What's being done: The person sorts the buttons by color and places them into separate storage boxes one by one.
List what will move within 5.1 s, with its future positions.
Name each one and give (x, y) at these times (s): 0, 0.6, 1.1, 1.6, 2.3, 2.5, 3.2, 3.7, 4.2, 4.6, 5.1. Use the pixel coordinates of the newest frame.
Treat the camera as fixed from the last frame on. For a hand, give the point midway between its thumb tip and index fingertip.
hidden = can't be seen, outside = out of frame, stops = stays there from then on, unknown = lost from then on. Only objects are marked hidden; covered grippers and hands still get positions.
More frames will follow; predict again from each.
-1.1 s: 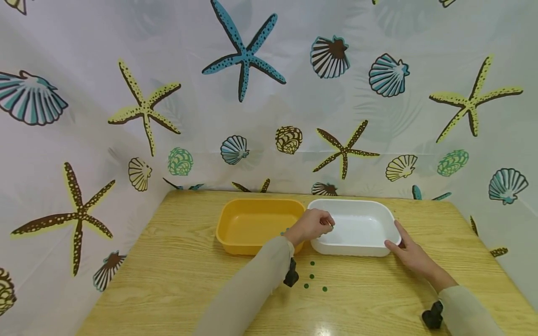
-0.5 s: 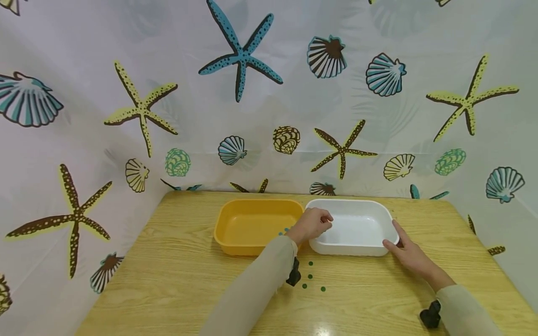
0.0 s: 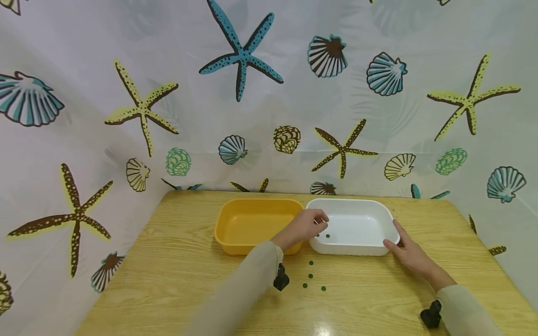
dark green button: (310, 275) (310, 275) (311, 275) (311, 276) (311, 276) (310, 275) (312, 267) (317, 248) (317, 226) (319, 222) (318, 218)
left hand: (308, 218) (305, 252) (296, 263) (294, 265) (294, 265) (292, 265) (294, 257) (298, 241) (298, 222) (301, 219) (300, 213)

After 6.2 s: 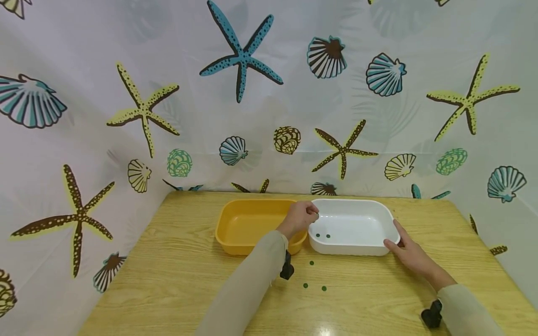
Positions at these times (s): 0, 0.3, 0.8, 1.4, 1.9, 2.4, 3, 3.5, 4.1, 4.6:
dark green button: (318, 215) (314, 231) stops
dark green button: (305, 285) (305, 285) (305, 285) (305, 285) (305, 285) (306, 284) (306, 284) (308, 280) (321, 272) (328, 253)
left hand: (300, 210) (299, 209) (300, 216) (298, 256) (290, 274) (289, 275) (288, 274) (291, 272) (304, 264) (310, 247)

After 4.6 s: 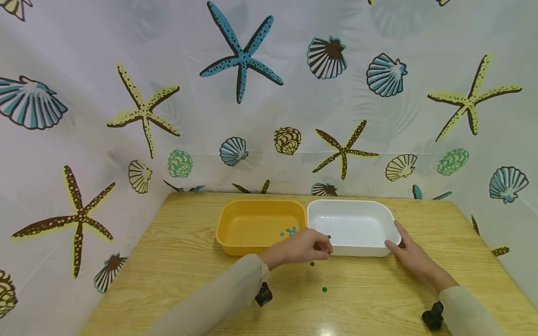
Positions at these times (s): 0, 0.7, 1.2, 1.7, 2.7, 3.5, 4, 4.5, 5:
dark green button: (329, 254) (326, 231) (323, 227) (323, 224) (324, 218) (323, 216) (320, 231) stops
left hand: (310, 247) (308, 227) (305, 222) (305, 219) (306, 213) (306, 212) (304, 216) (300, 236) (302, 248)

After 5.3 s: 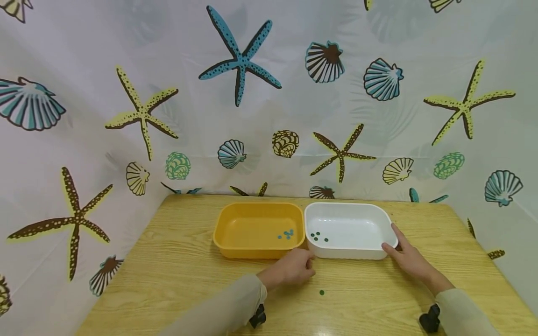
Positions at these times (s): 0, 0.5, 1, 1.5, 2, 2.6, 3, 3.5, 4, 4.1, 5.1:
dark green button: (309, 266) (309, 266) (309, 271) (311, 275) (311, 278) (311, 277) (315, 269) (321, 260) (325, 244) (326, 242) (319, 218)
left hand: (296, 257) (289, 261) (293, 263) (294, 267) (294, 270) (294, 268) (298, 261) (303, 252) (308, 238) (308, 237) (301, 215)

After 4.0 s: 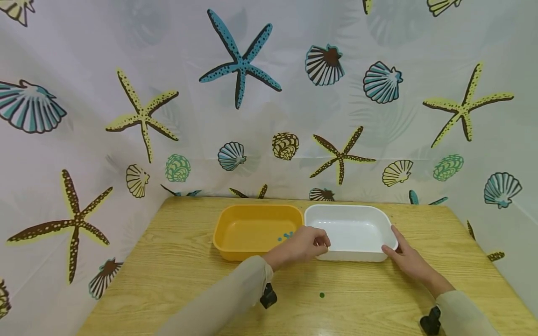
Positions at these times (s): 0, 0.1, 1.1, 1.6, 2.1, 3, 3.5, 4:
dark green button: (326, 246) (327, 245) (318, 221) (313, 218) (312, 215) (356, 228) stops
left hand: (308, 240) (309, 239) (301, 217) (297, 214) (295, 211) (295, 210) (298, 222) (301, 246)

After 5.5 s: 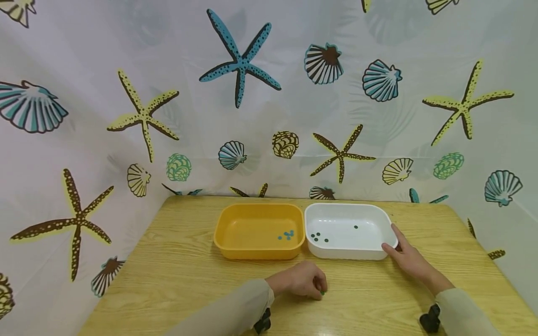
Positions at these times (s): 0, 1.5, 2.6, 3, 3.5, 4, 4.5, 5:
dark green button: (322, 294) (324, 276) (325, 222) (318, 217) (314, 215) (316, 214) (314, 225) (314, 225)
left hand: (304, 282) (305, 267) (307, 219) (301, 212) (297, 211) (299, 210) (298, 209) (288, 219)

